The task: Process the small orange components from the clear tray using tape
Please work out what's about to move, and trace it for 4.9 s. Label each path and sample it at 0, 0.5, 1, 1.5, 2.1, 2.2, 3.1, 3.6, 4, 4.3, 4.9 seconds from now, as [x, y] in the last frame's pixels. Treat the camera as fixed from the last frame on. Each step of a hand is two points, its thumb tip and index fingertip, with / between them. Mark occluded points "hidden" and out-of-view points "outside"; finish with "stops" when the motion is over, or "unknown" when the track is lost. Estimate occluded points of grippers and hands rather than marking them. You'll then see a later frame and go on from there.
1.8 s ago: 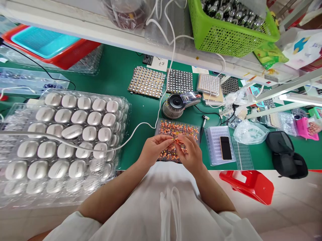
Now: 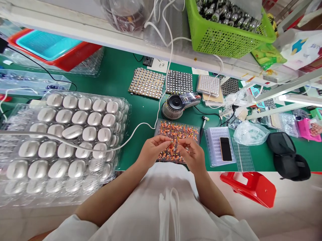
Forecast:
small orange component: [174, 143] [173, 143] [172, 144] [174, 145] [174, 144] [173, 145] [174, 144] [172, 145] [173, 144] [173, 144] [170, 153]
left hand: [171, 142]/[171, 142] [173, 143]/[172, 143] [171, 145]/[172, 144] [172, 146]/[173, 143] [172, 146]/[173, 143] [172, 146]/[174, 143] [171, 146]/[173, 144] [171, 145]/[167, 143] [170, 151]/[171, 150] [170, 148]/[173, 144] [170, 151]/[169, 154]
right hand: [179, 147]/[179, 142] [176, 145]/[177, 139] [177, 145]/[178, 138] [176, 147]/[177, 148] [175, 145]/[178, 147] [175, 145]/[178, 147] [174, 145]/[176, 137] [174, 145]/[175, 145] [177, 143]/[177, 142] [175, 144]/[175, 144] [171, 154]/[173, 149]

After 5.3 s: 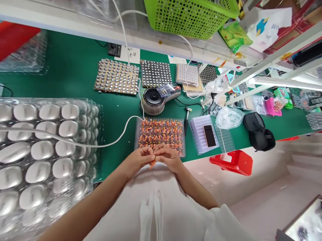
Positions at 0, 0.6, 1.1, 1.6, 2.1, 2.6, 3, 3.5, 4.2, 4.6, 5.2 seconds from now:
small orange component: [153, 161] [182, 137] [180, 136] hidden hidden hidden hidden hidden hidden hidden hidden
small orange component: hidden hidden hidden hidden [176, 138] [153, 145] [148, 146] [133, 139] [128, 137] [130, 130] [141, 141]
left hand: [156, 156]/[152, 158] [162, 148]/[158, 146] [157, 147]/[154, 146] [157, 146]/[154, 147] [156, 146]/[156, 145] [152, 146]/[153, 144] [146, 144]/[146, 143] [132, 138]/[134, 138] [127, 138]/[130, 138] [128, 130]/[131, 129] [139, 143]/[141, 137]
right hand: [155, 160]/[154, 154] [183, 136]/[181, 137] [182, 134]/[180, 135] [181, 136]/[180, 134] [177, 135]/[176, 137] [155, 147]/[155, 149] [149, 148]/[149, 146] [148, 101]/[146, 99] [140, 101]/[141, 102] [135, 120]/[132, 123] [148, 142]/[142, 140]

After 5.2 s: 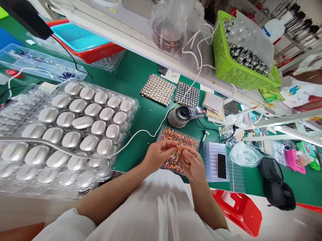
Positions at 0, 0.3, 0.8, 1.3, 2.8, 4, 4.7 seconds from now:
small orange component: [179, 148] [178, 148] [178, 148] [178, 149] [176, 150] [170, 165] [192, 155]
left hand: [178, 149]/[177, 145] [176, 149]/[176, 145] [175, 149]/[177, 145] [176, 150]/[177, 146] [172, 155]/[174, 153] [173, 165]/[168, 162] [171, 154]/[167, 153]
right hand: [185, 151]/[179, 147] [184, 151]/[178, 148] [183, 150]/[178, 147] [181, 149]/[177, 147] [180, 150]/[179, 149] [171, 168]/[171, 161] [193, 153]/[191, 156]

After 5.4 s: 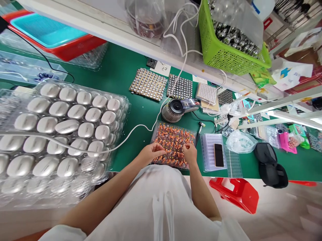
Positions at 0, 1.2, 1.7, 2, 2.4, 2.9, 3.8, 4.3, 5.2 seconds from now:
small orange component: [185, 147] [156, 142] [152, 139] [150, 136] [157, 135] [169, 147] [168, 150] stops
left hand: [166, 151]/[163, 151] [154, 143]/[155, 143] [150, 140]/[152, 140] [149, 137]/[149, 137] [156, 134]/[157, 133] [168, 146]/[169, 144] [166, 151]/[171, 147] [165, 151]/[170, 149] [166, 151]/[166, 147]
right hand: [184, 145]/[183, 147] [164, 136]/[163, 138] [158, 100]/[158, 98] [162, 101]/[166, 104] [169, 123]/[168, 126] [180, 150]/[179, 148] [170, 149]/[171, 150] [169, 148]/[170, 148] [169, 150]/[168, 147]

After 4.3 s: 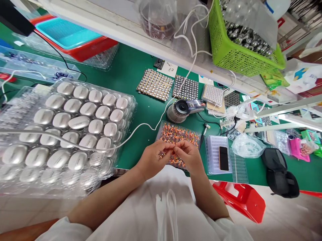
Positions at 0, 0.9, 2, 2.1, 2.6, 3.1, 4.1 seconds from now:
small orange component: [174, 150] [173, 152] [173, 150] [173, 153] [168, 155] [193, 151] hidden
left hand: [171, 150]/[176, 149] [171, 150]/[171, 146] [171, 149]/[171, 149] [172, 150]/[171, 152] [171, 155]/[167, 153] [171, 150]/[167, 149] [169, 148]/[167, 148]
right hand: [174, 147]/[176, 148] [175, 150]/[174, 147] [175, 148]/[175, 147] [174, 151]/[175, 145] [171, 159]/[170, 154] [194, 148]/[192, 150] [185, 145]/[185, 147]

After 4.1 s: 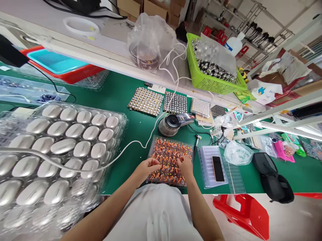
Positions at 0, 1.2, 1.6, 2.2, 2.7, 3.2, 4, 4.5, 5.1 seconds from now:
small orange component: [179, 159] [159, 158] [152, 156] [151, 152] [165, 157] [168, 163] stops
left hand: [162, 164]/[160, 165] [159, 157]/[158, 158] [152, 155]/[153, 156] [151, 150]/[151, 151] [166, 155]/[165, 154] [166, 164]/[168, 161] stops
right hand: [178, 159]/[179, 161] [168, 148]/[167, 147] [165, 117]/[164, 116] [166, 119]/[166, 123] [176, 156]/[173, 157] [176, 164]/[175, 161] [169, 165]/[170, 166] [169, 162]/[170, 165] [170, 162]/[171, 164]

